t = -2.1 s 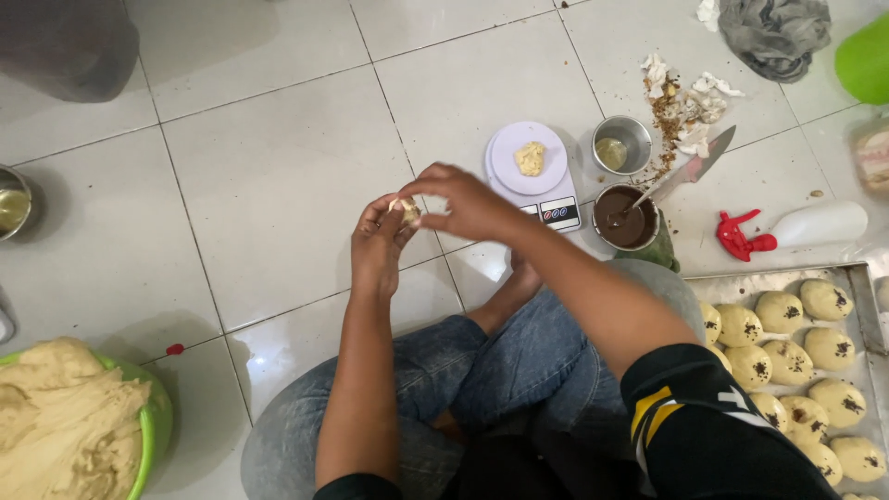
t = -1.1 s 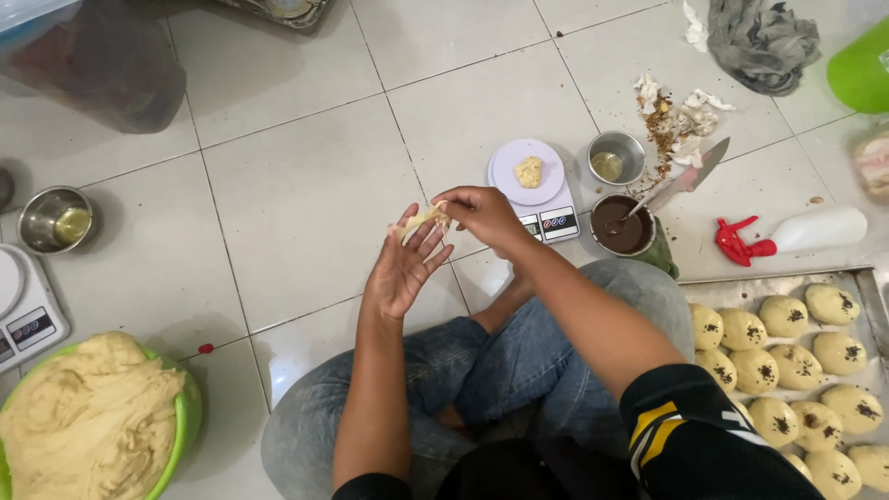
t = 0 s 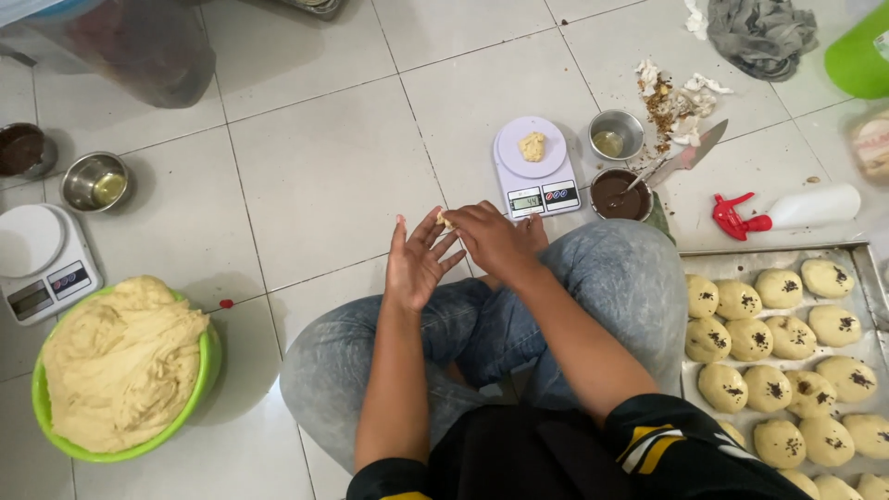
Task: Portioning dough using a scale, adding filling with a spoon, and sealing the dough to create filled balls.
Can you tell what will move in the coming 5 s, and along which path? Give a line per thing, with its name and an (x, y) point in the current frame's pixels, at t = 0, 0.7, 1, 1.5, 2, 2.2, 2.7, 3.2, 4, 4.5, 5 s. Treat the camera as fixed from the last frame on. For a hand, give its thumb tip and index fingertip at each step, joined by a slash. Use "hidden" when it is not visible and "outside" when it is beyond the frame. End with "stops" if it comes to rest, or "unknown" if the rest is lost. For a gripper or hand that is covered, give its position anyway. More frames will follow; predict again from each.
small dough scrap: (443, 219) (405, 201) (280, 214) hidden hidden hidden hidden hidden hidden hidden hidden
yellow dough portion: (532, 146) (532, 146) (532, 146) (532, 146) (532, 146) (532, 146) (532, 146) (527, 151) (405, 208) (430, 204) (436, 193)
left hand: (399, 218)/(438, 209) (405, 200)/(406, 190) (286, 230)/(277, 217) (140, 309)/(135, 308) (163, 336)/(154, 352) (197, 293)/(142, 300) (399, 187)/(388, 151) (397, 163)/(401, 161) (369, 174)/(413, 189) (402, 187)/(423, 196) (415, 189)/(423, 187)
right hand: (462, 228)/(444, 214) (419, 206)/(423, 185) (467, 187)/(461, 177) (567, 136)/(561, 128) (524, 136)/(520, 128) (451, 151)/(442, 142) (512, 137)/(514, 134) (528, 157)/(533, 143) (407, 222)/(402, 192) (433, 175)/(438, 193) (450, 173)/(448, 166)

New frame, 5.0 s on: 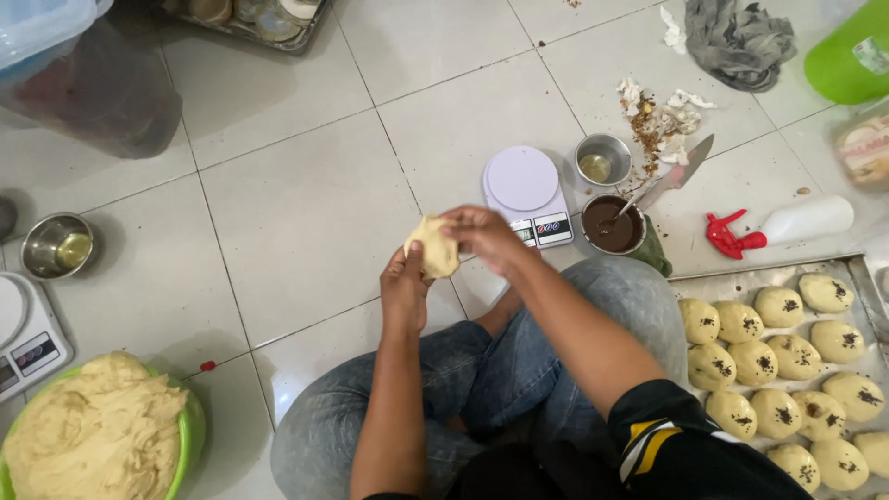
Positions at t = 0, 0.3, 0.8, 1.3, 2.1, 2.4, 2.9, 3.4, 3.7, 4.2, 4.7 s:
yellow dough portion: (433, 247) (452, 221) (433, 256) (416, 246) (427, 250) (422, 251) (430, 245) (431, 262) (441, 258) (466, 249) (495, 240)
left hand: (411, 244)/(419, 238) (398, 236)/(422, 241) (422, 248)/(422, 235) (399, 243)/(411, 231) (420, 249)/(416, 227) (390, 251)/(427, 235) (409, 251)/(430, 225) (430, 253)/(427, 247) (417, 251)/(436, 237) (442, 252)/(493, 237) (428, 220)/(460, 180)
right hand: (447, 226)/(443, 216) (460, 232)/(449, 207) (446, 247)/(447, 226) (453, 248)/(430, 250) (434, 242)/(454, 218) (435, 261)/(423, 255) (442, 243)/(435, 235) (446, 251)/(452, 238) (449, 257)/(440, 245) (492, 227)/(491, 253) (489, 252)/(491, 230)

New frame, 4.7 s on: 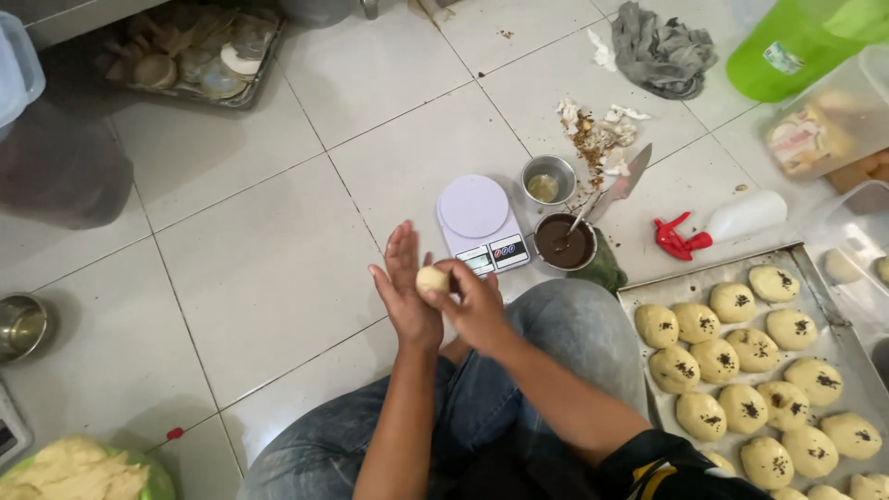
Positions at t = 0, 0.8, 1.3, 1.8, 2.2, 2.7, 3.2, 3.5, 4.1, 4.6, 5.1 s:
yellow dough portion: (432, 281) (438, 257) (442, 243) (424, 289) (418, 269) (443, 257) (393, 258) (398, 256) (439, 225) (447, 266) (461, 249)
left hand: (366, 268)/(397, 224) (429, 164)/(462, 208) (435, 243)/(438, 233) (402, 286)/(407, 278) (395, 251)/(424, 276) (443, 252)/(437, 249) (388, 253)/(382, 249) (391, 250)/(386, 243) (402, 247)/(424, 253) (430, 256)/(435, 243) (443, 246)/(445, 237)
right hand: (431, 291)/(431, 270) (468, 174)/(466, 185) (476, 189)/(472, 194) (418, 237)/(433, 275) (427, 250)/(422, 252) (484, 206)/(474, 200) (468, 293)/(469, 296) (455, 289)/(459, 290) (449, 238)/(436, 224) (459, 267)/(461, 248) (605, 243)/(609, 246)

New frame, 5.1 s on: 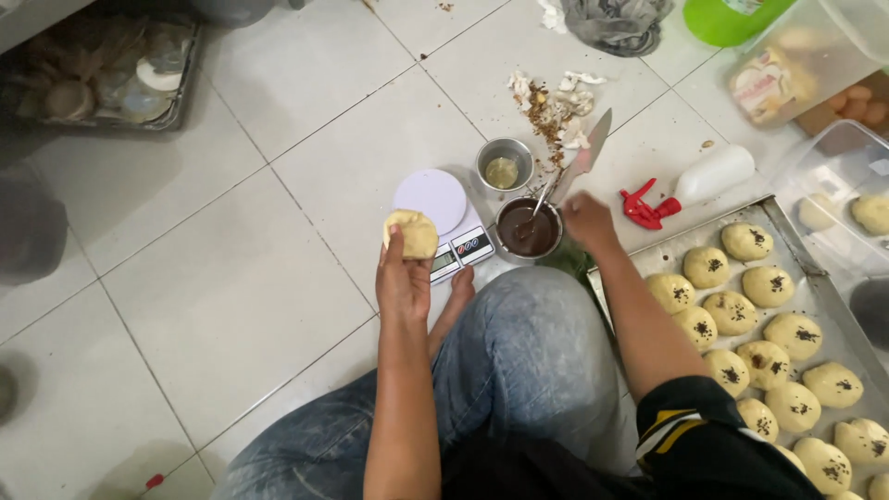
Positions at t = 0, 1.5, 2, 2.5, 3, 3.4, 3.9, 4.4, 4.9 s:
yellow dough portion: (411, 235) (428, 236) (419, 240) (421, 242) (419, 239) (440, 213) (472, 192) (465, 191) (464, 194)
metal spoon: (539, 206) (523, 179) (512, 196) (521, 209) (537, 203) (565, 157) (526, 148) (499, 161) (493, 165)
left hand: (391, 235)/(395, 224) (412, 233)/(415, 226) (406, 236)/(407, 231) (407, 240)/(408, 236) (403, 237)/(407, 231) (421, 208)/(425, 202) (441, 183)/(461, 180) (433, 193)/(457, 187) (431, 193)/(454, 187)
right hand: (562, 208)/(567, 211) (520, 184)/(523, 186) (526, 216)/(519, 211) (545, 211)/(535, 215) (581, 205)/(565, 206) (627, 166)/(609, 164) (569, 164)/(554, 166) (529, 210)/(518, 204) (529, 210)/(519, 203)

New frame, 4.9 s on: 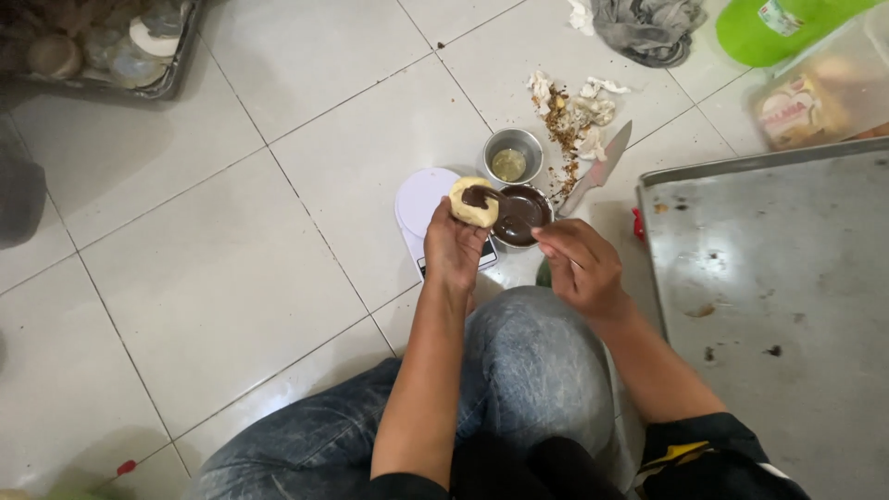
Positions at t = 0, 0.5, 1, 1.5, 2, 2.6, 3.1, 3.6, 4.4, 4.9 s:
yellow dough portion: (474, 201) (472, 202) (472, 196) (471, 196) (413, 227) (338, 268) (325, 290) (318, 301) (253, 315) (207, 299)
metal spoon: (518, 218) (522, 217) (520, 209) (591, 150) (540, 229) stops
empty metal baking tray: (778, 306) (778, 306) (778, 306) (778, 306) (778, 306) (690, 232) (693, 220) (695, 229) hidden hidden
left hand: (439, 197)/(463, 192) (437, 197)/(461, 190) (436, 197)/(460, 191) (434, 195)/(459, 187) (362, 230)/(398, 214) (288, 277)/(335, 256) (276, 299)/(322, 275) (271, 312)/(315, 285) (200, 334)/(237, 301) (147, 331)/(186, 287)
right hand: (545, 239)/(535, 230) (552, 236)/(538, 230) (567, 219)/(547, 218) (669, 160)/(645, 160) (543, 223)/(541, 212) (729, 349)/(746, 361) (716, 346)/(729, 349) (753, 347)/(765, 349) unknown

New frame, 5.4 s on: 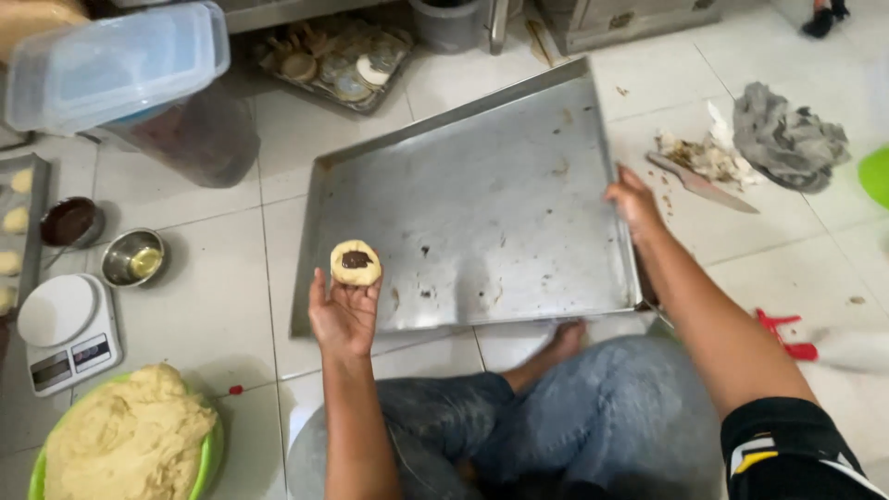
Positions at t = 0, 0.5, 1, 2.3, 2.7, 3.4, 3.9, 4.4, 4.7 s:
yellow dough portion: (356, 262) (360, 259) (369, 259) (412, 290) (422, 297) (390, 308) (396, 301) (392, 298) (402, 298)
empty metal baking tray: (465, 215) (392, 233) (361, 250) (343, 249) stops
left hand: (314, 272)/(342, 254) (321, 264)/(350, 250) (331, 261)/(359, 251) (400, 304)/(406, 276) (396, 308)/(409, 296) (373, 309)/(394, 304) (373, 308)/(391, 295) (375, 304)/(387, 287) (388, 304)/(394, 279)
right hand: (609, 194)/(614, 167) (528, 204)/(530, 184) (501, 232)/(498, 208) (419, 270)/(407, 264) (446, 271)/(438, 267) (410, 313)/(392, 301) (418, 297)/(400, 279) (412, 297)/(393, 279) (418, 298)/(408, 282)

